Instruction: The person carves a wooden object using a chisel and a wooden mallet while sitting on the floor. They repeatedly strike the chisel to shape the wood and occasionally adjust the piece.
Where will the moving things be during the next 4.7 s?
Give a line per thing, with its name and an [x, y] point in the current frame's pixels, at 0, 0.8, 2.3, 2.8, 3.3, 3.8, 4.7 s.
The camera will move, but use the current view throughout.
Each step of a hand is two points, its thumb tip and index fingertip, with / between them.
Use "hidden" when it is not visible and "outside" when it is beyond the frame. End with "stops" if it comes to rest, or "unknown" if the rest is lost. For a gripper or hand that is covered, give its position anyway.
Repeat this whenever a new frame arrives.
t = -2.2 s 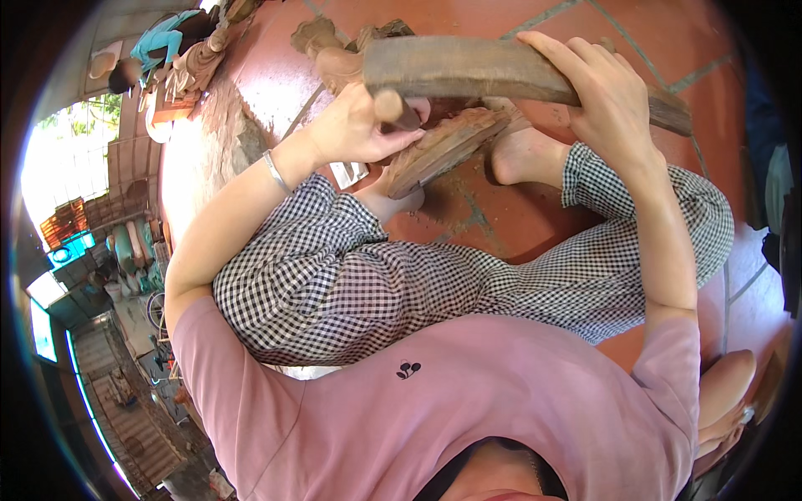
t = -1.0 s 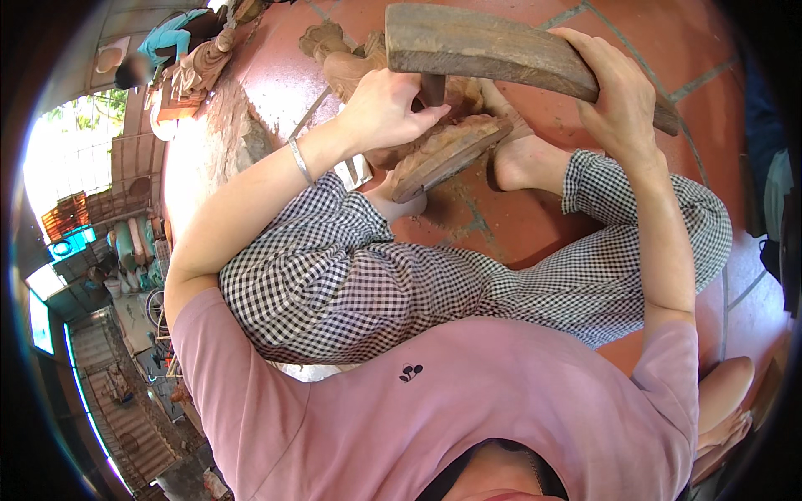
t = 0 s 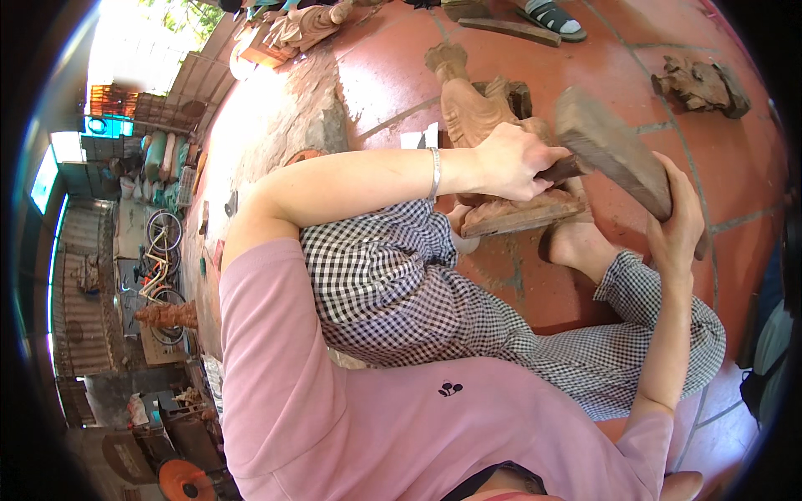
long wooden mallet: [633, 169] [632, 166] [641, 168] [646, 170] [667, 165] [672, 173] [664, 172]
dark-handled chisel: [555, 170] [550, 168] [539, 167] [535, 164] [527, 133] [539, 140] [544, 155]
left hand: [546, 182]/[549, 161] [543, 179]/[546, 162] [536, 185]/[525, 166] [535, 185]/[525, 163] [533, 160]/[531, 147] [541, 168]/[533, 150] [545, 176]/[540, 159]
right hand: [662, 198]/[661, 154] [666, 202]/[659, 151] [648, 187]/[656, 152] [646, 195]/[654, 157] [652, 179]/[668, 150] stops

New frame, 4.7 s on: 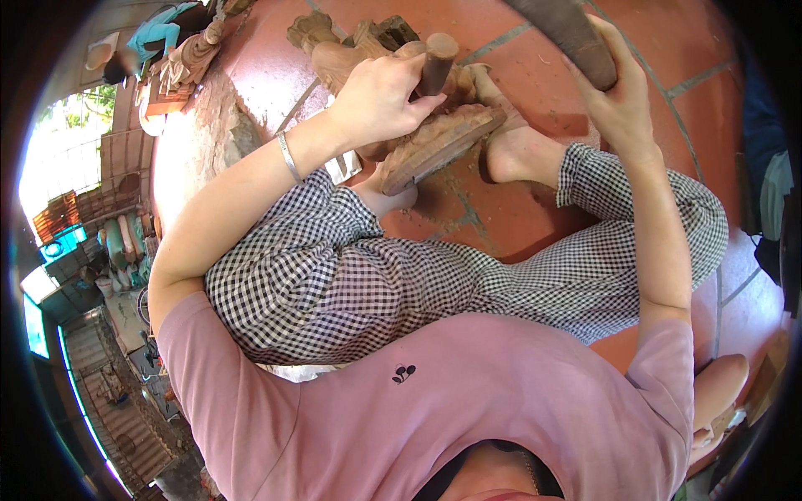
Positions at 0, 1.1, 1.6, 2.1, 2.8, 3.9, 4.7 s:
long wooden mallet: [580, 43] [541, 45] [582, 28] [604, 29] [578, 40] [603, 26] [580, 24]
dark-handled chisel: [431, 78] [419, 91] [443, 46] [458, 53] [464, 64] [460, 55] [448, 41]
left hand: [441, 99]/[430, 84] [430, 109]/[423, 88] [447, 75]/[450, 57] [457, 85]/[447, 62] [460, 89]/[456, 64] [459, 85]/[450, 64] [455, 72]/[447, 53]
right hand: [573, 60]/[576, 18] [570, 65]/[562, 22] [571, 60]/[578, 28] [573, 51]/[584, 23] [586, 63]/[579, 18] [586, 54]/[589, 13] [594, 55]/[592, 16]

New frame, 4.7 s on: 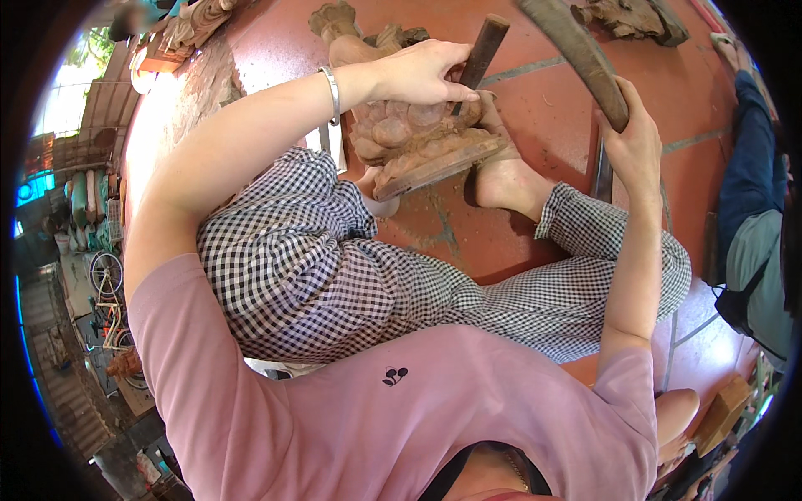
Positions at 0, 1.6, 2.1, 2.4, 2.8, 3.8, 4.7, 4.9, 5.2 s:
long wooden mallet: [598, 80] [581, 86] [607, 88] [622, 97] [579, 91] [616, 95] [605, 92] [621, 95] [631, 95]
dark-handled chisel: [476, 66] [479, 99] [485, 81] [494, 95] [489, 93] [488, 87] [477, 82] [480, 91] [485, 96]
left hand: [475, 97]/[471, 77] [468, 125]/[465, 99] [480, 109]/[468, 86] [478, 109]/[498, 90] [474, 110]/[472, 91] [471, 103]/[467, 89] [468, 109]/[462, 88] [474, 112]/[471, 93] [478, 112]/[486, 99]
right hand: [602, 110]/[611, 77] [602, 115]/[602, 76] [600, 111]/[609, 75] [599, 109]/[611, 74] [590, 106]/[598, 79] [594, 108]/[602, 74] [586, 108]/[598, 78] [588, 103]/[603, 79] [588, 101]/[601, 89]

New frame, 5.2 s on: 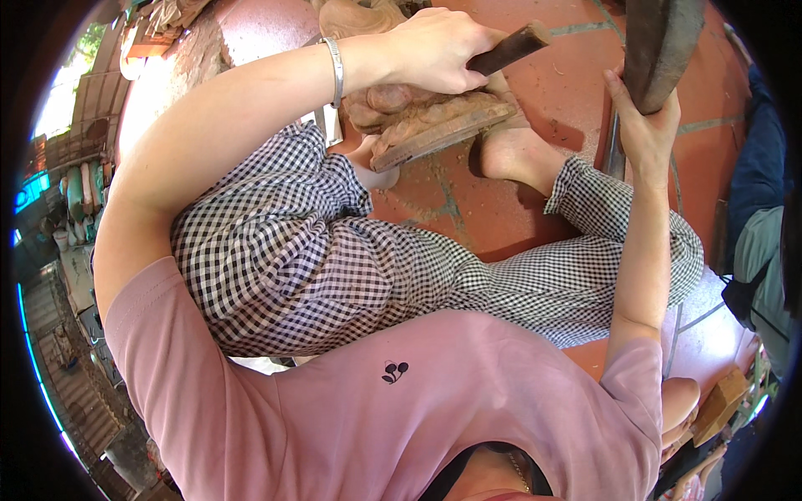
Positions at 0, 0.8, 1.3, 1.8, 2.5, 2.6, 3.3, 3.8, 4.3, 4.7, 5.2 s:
long wooden mallet: [654, 69] [631, 65] [589, 56] [617, 59] [616, 59] [653, 61] [617, 57] [622, 67] [619, 60] [583, 73] [603, 116]
dark-handled chisel: [493, 59] [497, 55] [488, 57] [467, 39] [470, 45] [471, 43] [474, 30] [483, 57] [485, 50] [467, 64] [428, 38]
left hand: [485, 76]/[493, 62] [485, 73]/[493, 67] [474, 81]/[474, 58] [463, 72]/[457, 58] [462, 74]/[455, 55] [462, 72]/[453, 53] [478, 68]/[462, 53] [471, 75]/[489, 53] [464, 78]/[465, 54] [467, 87]/[458, 60] [453, 64]/[440, 58]
right hand: [607, 71]/[622, 59] [614, 86]/[624, 49] [611, 92]/[608, 52] [606, 81]/[616, 47] [619, 84]/[626, 45] [618, 81]/[628, 45] [611, 83]/[621, 48] [614, 84]/[623, 46] [605, 88]/[615, 50] [589, 96]/[594, 64] [579, 116]/[600, 96]

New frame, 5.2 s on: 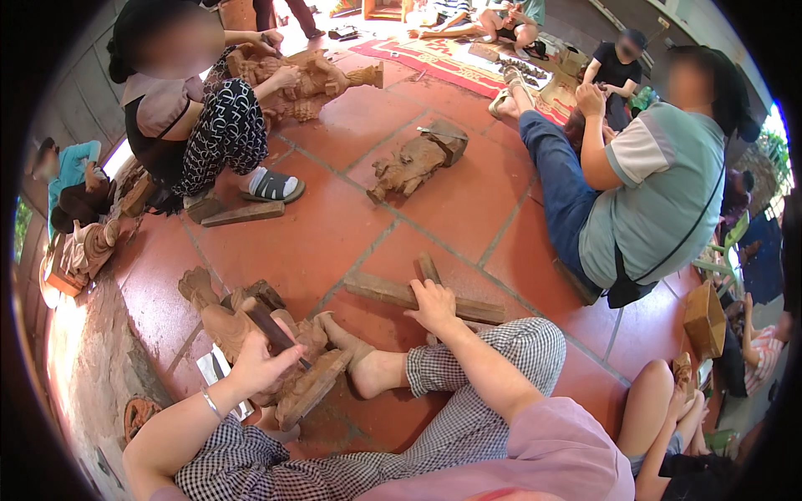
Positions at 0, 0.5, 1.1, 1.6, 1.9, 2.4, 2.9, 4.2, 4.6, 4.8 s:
dark-handled chisel: [277, 334] [219, 317] [207, 344] [200, 340] [203, 339] [194, 302] [199, 292] [224, 337] [230, 339] [238, 340]
carved wooden statue: [261, 344] [261, 344] [268, 350] [264, 353] [261, 357] [260, 358] [264, 362] stops
left hand: [298, 347]/[290, 344] [233, 319]/[231, 329] [219, 338]/[220, 351] [215, 339]/[216, 343] [219, 341]/[221, 345] [208, 305]/[202, 322] [218, 301]/[213, 307] [237, 335]/[237, 333] [248, 349]/[238, 336] [256, 357]/[246, 343]
right hand: [409, 312]/[415, 286] [405, 321]/[406, 297] [349, 375]/[342, 350] [349, 380]/[342, 365] [354, 380]/[346, 368] [355, 376]/[348, 367] [364, 383]/[356, 375] [417, 315]/[414, 286] [410, 306]/[408, 278] [410, 301]/[408, 276]

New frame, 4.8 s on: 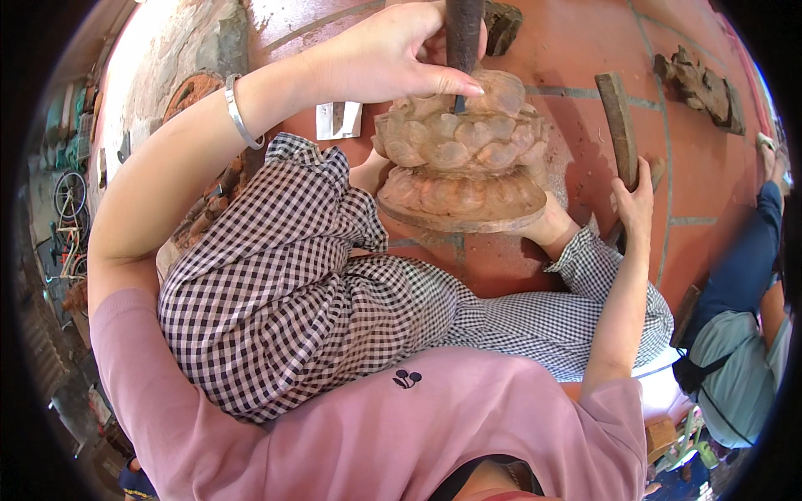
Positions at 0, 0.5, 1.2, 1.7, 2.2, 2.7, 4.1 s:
long wooden mallet: [628, 175] [629, 165] [588, 175] [588, 175] [588, 175] [588, 175] [594, 166]
dark-handled chisel: [462, 48] [489, 34] [488, 128] [558, 147] [633, 169] [620, 157] [532, 112]
left hand: [478, 91]/[469, 60] [495, 82]/[502, 53] [470, 158]/[486, 114] [487, 138]/[481, 106] [276, 269]/[276, 271] [389, 40]/[400, 34] [570, 149]/[554, 158]
right hand: [617, 178]/[632, 155] [616, 168]/[631, 150] [514, 222]/[544, 120] [538, 206]/[559, 154] [611, 170]/[617, 160] [598, 183]/[600, 160] [589, 186]/[611, 158]

